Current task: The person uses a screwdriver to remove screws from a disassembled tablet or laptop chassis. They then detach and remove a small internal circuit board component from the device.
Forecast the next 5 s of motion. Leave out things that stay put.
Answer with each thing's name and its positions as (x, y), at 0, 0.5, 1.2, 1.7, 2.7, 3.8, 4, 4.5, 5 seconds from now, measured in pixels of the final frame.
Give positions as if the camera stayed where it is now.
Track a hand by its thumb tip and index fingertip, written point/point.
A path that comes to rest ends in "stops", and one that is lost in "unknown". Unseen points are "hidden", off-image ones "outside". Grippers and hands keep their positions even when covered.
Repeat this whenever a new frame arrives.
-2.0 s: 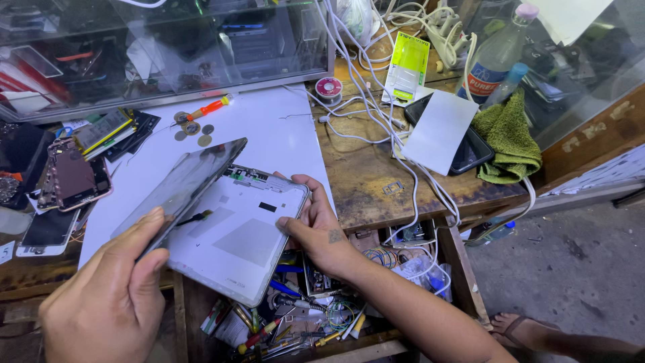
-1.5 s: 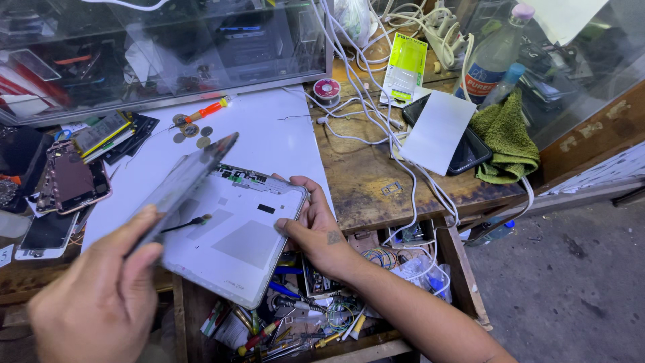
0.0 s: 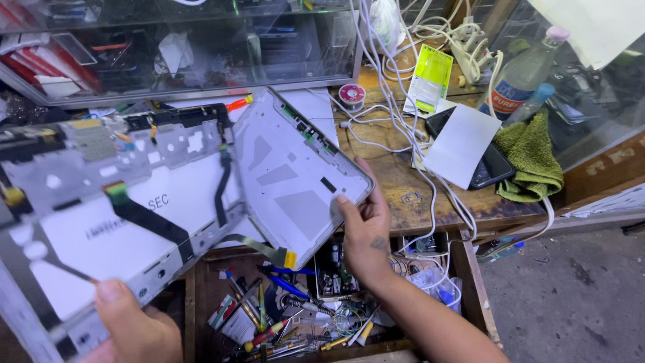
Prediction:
tablet screen and chassis assembly: (121, 217) (244, 212) (265, 208) (294, 175) (296, 174) (297, 179) stops
white tablet back cover: (294, 179) (347, 183) (209, 128) stops
small circuit board with metal card slot: (93, 139) (212, 163) (229, 154) (275, 128) (275, 129) (274, 131) stops
left hand: (129, 269)/(93, 238) (178, 252)/(181, 233) (211, 262)/(211, 232) (226, 195)/(225, 178) (215, 198)/(227, 181) (215, 198)/(227, 184) (215, 199)/(228, 186) (216, 199)/(227, 189) (222, 203)/(227, 186)
right hand: (341, 199)/(357, 159) (384, 163)/(394, 139) (360, 200)/(344, 182) (356, 177)/(360, 157) stops

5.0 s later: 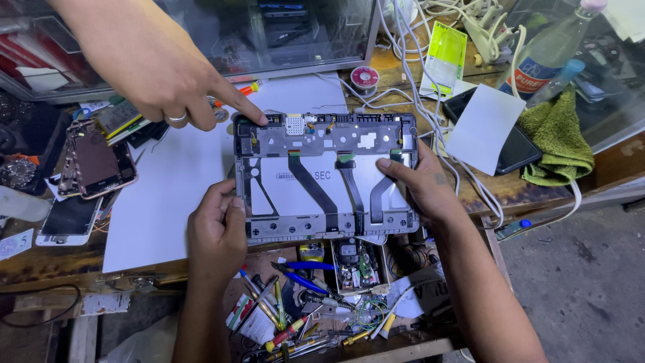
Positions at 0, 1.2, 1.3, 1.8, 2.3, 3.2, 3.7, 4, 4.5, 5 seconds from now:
tablet screen and chassis assembly: (326, 177) (329, 183) (324, 181) (110, 236) (301, 192) (326, 199) stops
white tablet back cover: (262, 127) (262, 127) (262, 127) (332, 201) (390, 185) hidden hidden hidden hidden hidden
orange and yellow screwdriver: (240, 93) (240, 93) (240, 93) (240, 93) (240, 93) (254, 69) (270, 109) (268, 106) (273, 111) hidden
small circuit board with metal card slot: (295, 124) (291, 133) (287, 130) (49, 197) (267, 147) (296, 154) stops
left hand: (239, 201)/(242, 182) (253, 193)/(238, 166) (251, 188)/(242, 166) (11, 315)/(36, 311) (229, 185)/(231, 172) (255, 88)/(244, 67) (280, 117)/(271, 74) (278, 115)/(273, 84) (282, 120)/(282, 93) (286, 121)/(291, 90)
right hand: (382, 163)/(384, 140) (385, 160)/(382, 145) (407, 147)/(386, 141) (349, 264)/(332, 214) (405, 175)/(413, 179) (379, 172)/(375, 156) (320, 149)/(308, 142) (313, 162)/(299, 142) (304, 158)/(293, 137) (305, 157)/(301, 137)

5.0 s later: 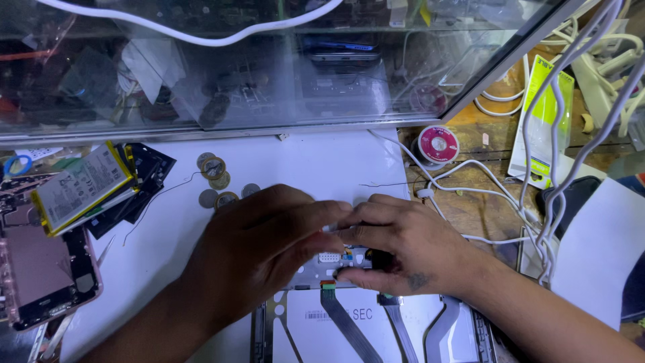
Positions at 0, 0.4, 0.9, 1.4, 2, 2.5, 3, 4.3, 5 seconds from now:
orange and yellow screwdriver: hidden hidden hidden (322, 240) (323, 240) (316, 228) (318, 241) (298, 203) (318, 217)
left hand: (327, 245)/(343, 208) (322, 261)/(339, 223) (325, 247)/(339, 214) (319, 253)/(341, 216) (327, 254)/(345, 215) (341, 265)/(356, 223) (314, 233)/(338, 198) (297, 204)/(302, 159) (314, 220)/(318, 180)
right hand: (346, 283)/(341, 246) (342, 284)/(339, 232) (345, 282)/(333, 231) (351, 271)/(333, 233) (364, 249)/(337, 233) (357, 249)/(351, 235) (359, 253)/(339, 235) (342, 257)/(336, 229) (360, 302)/(379, 257)

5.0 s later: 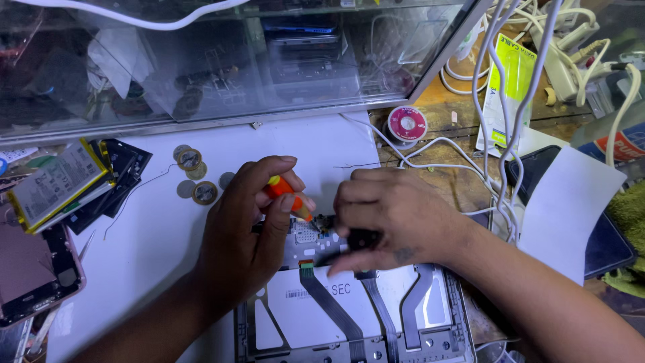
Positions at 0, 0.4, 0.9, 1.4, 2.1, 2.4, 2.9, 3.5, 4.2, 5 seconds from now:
orange and yellow screwdriver: (288, 198) (292, 201) (311, 215) (314, 216) (318, 217) (312, 216) (299, 213) (310, 228) (315, 218) (302, 207)
left hand: (287, 201)/(288, 163) (286, 199)/(290, 165) (304, 220)/(317, 193) (342, 234)/(342, 206) (318, 221)/(333, 188) (325, 226)/(331, 190) (321, 223)/(326, 183) (323, 243)/(329, 200) (310, 225)/(321, 195) (306, 215)/(309, 176)
right hand: (338, 278)/(354, 235) (340, 234)/(326, 220) (339, 234)/(334, 221) (338, 237)/(342, 217) (339, 236)/(331, 221) (333, 233)/(328, 216) (337, 230)/(337, 218) (333, 223)/(329, 212) (330, 231)/(320, 220) (340, 242)/(318, 225)

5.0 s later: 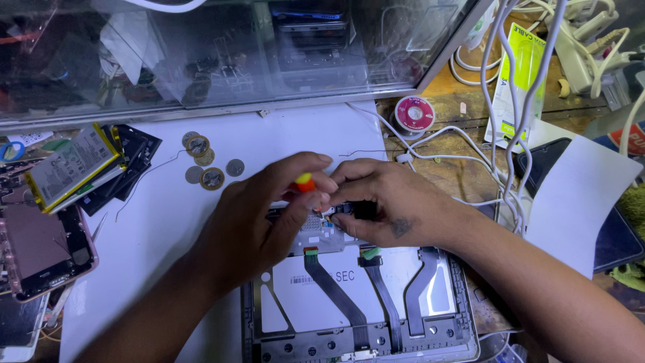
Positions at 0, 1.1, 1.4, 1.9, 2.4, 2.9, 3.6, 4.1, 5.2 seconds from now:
orange and yellow screwdriver: (308, 189) (308, 202) (308, 205) (300, 199) (306, 186) (309, 175) (316, 179) hidden (331, 198)
left hand: (311, 197)/(316, 158) (307, 242)/(312, 218) (315, 237)/(327, 196) (306, 236)/(316, 188) (304, 186)/(308, 154) (306, 174)/(304, 144) (317, 182)/(324, 156) (335, 210)/(345, 181) (326, 188)/(343, 165)
right hand: (344, 226)/(323, 209) (341, 270)/(358, 216) (336, 263)/(345, 204) (336, 261)/(330, 190) (344, 261)/(331, 190) (345, 257)/(333, 186) (344, 258)/(334, 191) (342, 259)/(339, 191) (358, 230)/(329, 208)

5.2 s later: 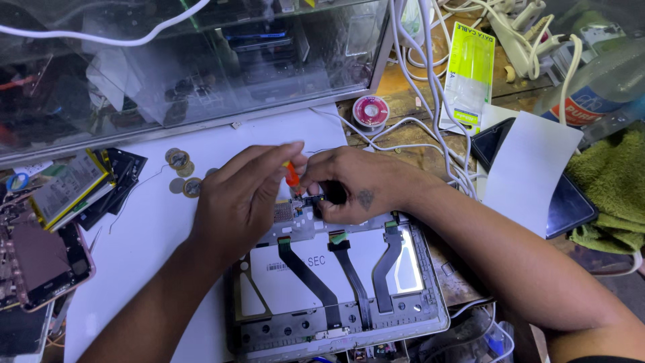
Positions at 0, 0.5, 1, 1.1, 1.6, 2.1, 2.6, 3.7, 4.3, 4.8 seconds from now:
orange and yellow screwdriver: (292, 176) (286, 179) (300, 182) (295, 187) (283, 177) (267, 163) hidden (245, 154) (258, 174) (261, 172)
small circuit board with metal card slot: (283, 212) (283, 212) (283, 212) (283, 212) (283, 212) (283, 212) (285, 209) (267, 171) hidden hidden
left hand: (288, 169)/(299, 147) (284, 186)/(291, 156) (293, 190)/(300, 162) (292, 191)/(301, 164) (290, 186)/(290, 152) (271, 165)/(262, 130) (282, 223)/(283, 188) (253, 164)/(261, 139) (261, 163)/(258, 159) (253, 145)/(260, 151)
right hand: (329, 210)/(303, 193) (311, 191)/(295, 191) (314, 191)/(301, 189) (314, 191)/(300, 187) (314, 196)/(298, 191) (314, 209)/(303, 193) (330, 251)/(311, 208) (323, 243)/(290, 204) (324, 242)/(318, 186) (323, 242)/(325, 189)

